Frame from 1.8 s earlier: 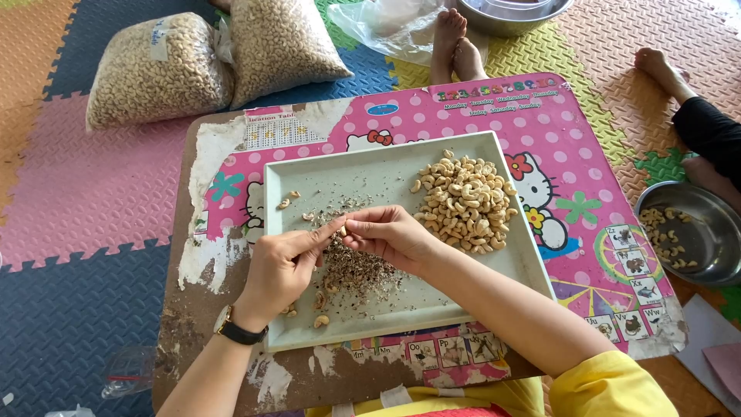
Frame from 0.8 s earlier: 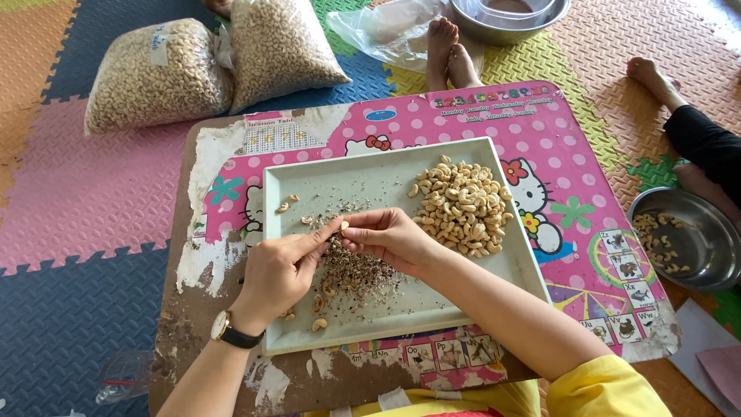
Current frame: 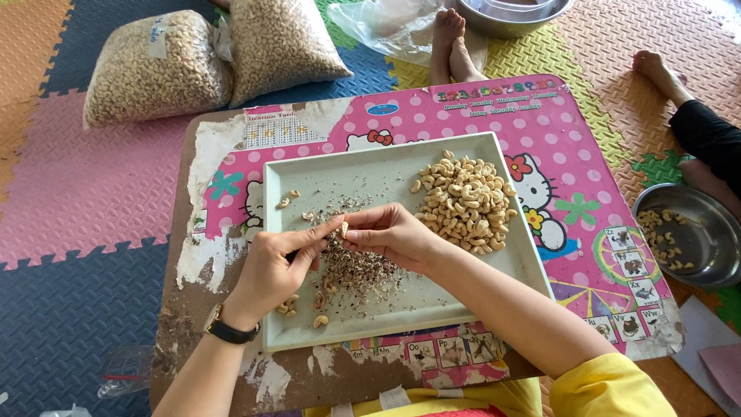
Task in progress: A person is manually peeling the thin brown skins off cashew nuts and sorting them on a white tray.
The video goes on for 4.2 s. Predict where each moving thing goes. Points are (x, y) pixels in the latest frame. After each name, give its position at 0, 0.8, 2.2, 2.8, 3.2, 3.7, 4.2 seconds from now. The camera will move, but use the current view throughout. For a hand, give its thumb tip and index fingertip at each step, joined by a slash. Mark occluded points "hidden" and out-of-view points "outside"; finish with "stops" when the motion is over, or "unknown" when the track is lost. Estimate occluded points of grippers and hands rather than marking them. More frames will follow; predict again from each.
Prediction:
small black-handled peeling knife: (298, 253) (322, 243) (322, 244) (318, 247) stops

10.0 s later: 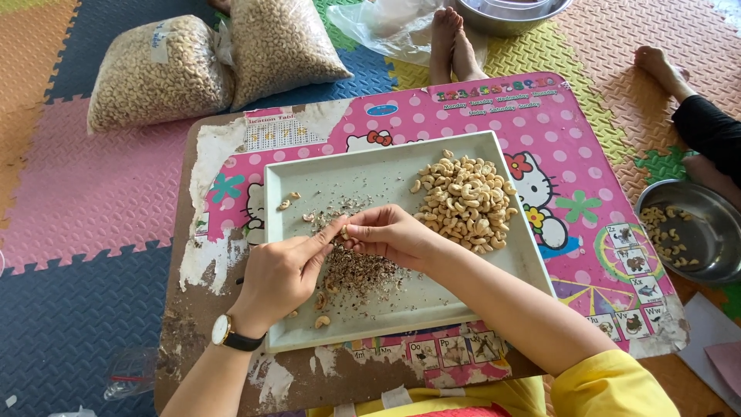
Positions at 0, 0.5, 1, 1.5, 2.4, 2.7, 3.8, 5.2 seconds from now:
small black-handled peeling knife: (322, 249) (321, 253) (313, 251) (301, 251) (302, 247) (309, 250) (316, 250) (323, 254)
left hand: (328, 243)/(347, 219) (326, 244)/(348, 227) (325, 244)/(346, 226) (323, 238)/(333, 243) (316, 237)/(334, 211) (325, 240)/(343, 225) (329, 244)/(348, 220) (332, 242)/(351, 220)

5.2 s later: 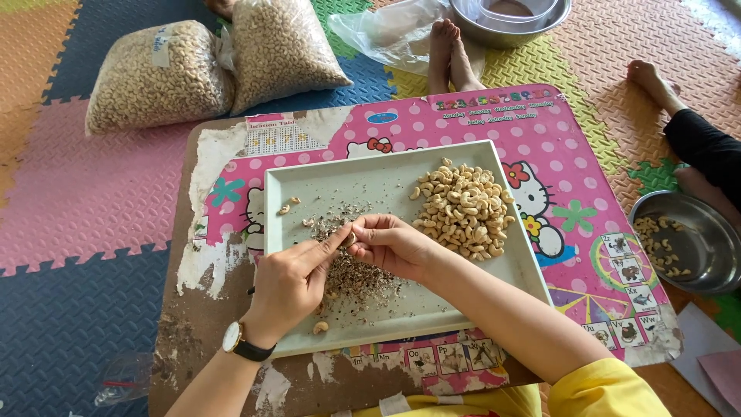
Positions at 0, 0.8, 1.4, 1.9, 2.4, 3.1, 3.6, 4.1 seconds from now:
right hand: (359, 227)/(353, 230) (357, 225)/(354, 231) (358, 226)/(355, 231) (359, 226)/(354, 229) (353, 233)/(349, 232) (347, 238)/(351, 226) (345, 241)/(352, 232) (348, 238)/(350, 204)

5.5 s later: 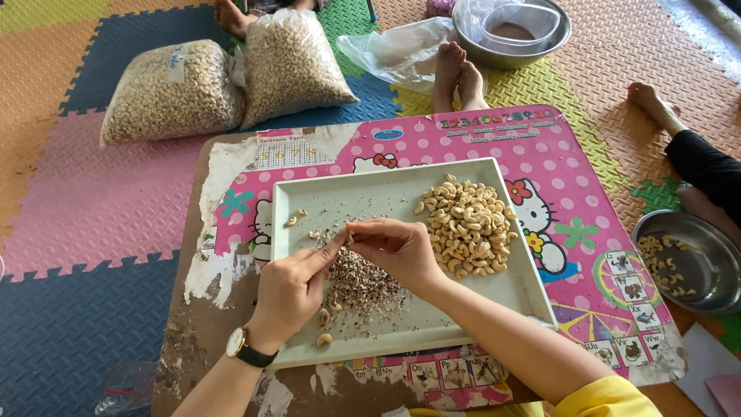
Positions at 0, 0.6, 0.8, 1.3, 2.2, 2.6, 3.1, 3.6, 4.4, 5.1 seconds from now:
left hand: (320, 265)/(346, 230) (326, 255)/(345, 234) (331, 257)/(347, 233) (325, 257)/(341, 243) (324, 256)/(337, 243) (328, 251)/(339, 234) (336, 258)/(353, 234) (334, 257)/(351, 237) stops

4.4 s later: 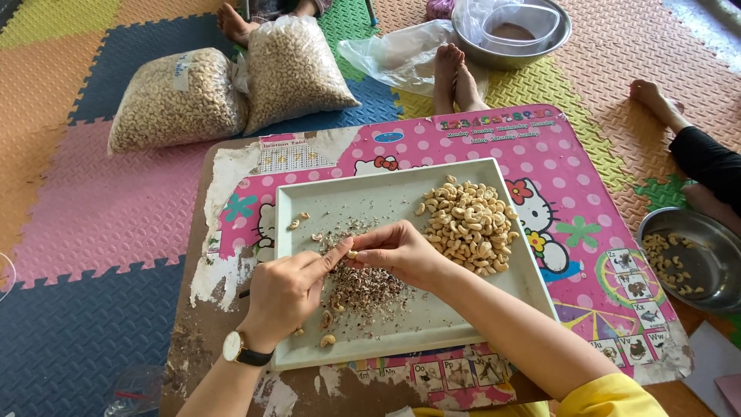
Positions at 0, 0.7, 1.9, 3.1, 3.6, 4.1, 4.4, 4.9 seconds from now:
small black-handled peeling knife: (323, 271) (322, 271) (323, 272) (321, 273) (311, 270) (304, 266) (323, 272) (313, 266)
left hand: (330, 260)/(347, 246) (330, 258)/(350, 241) (331, 255)/(351, 238) (329, 258)/(352, 239) (327, 253)/(344, 236) (328, 255)/(314, 275) (337, 271)/(339, 261) (339, 262)/(344, 266)
right hand: (360, 258)/(352, 241) (362, 257)/(353, 242) (358, 253)/(349, 239) (362, 255)/(353, 242) (359, 258)/(351, 246) (348, 261)/(343, 248) (354, 259)/(352, 249) (361, 233)/(345, 245)

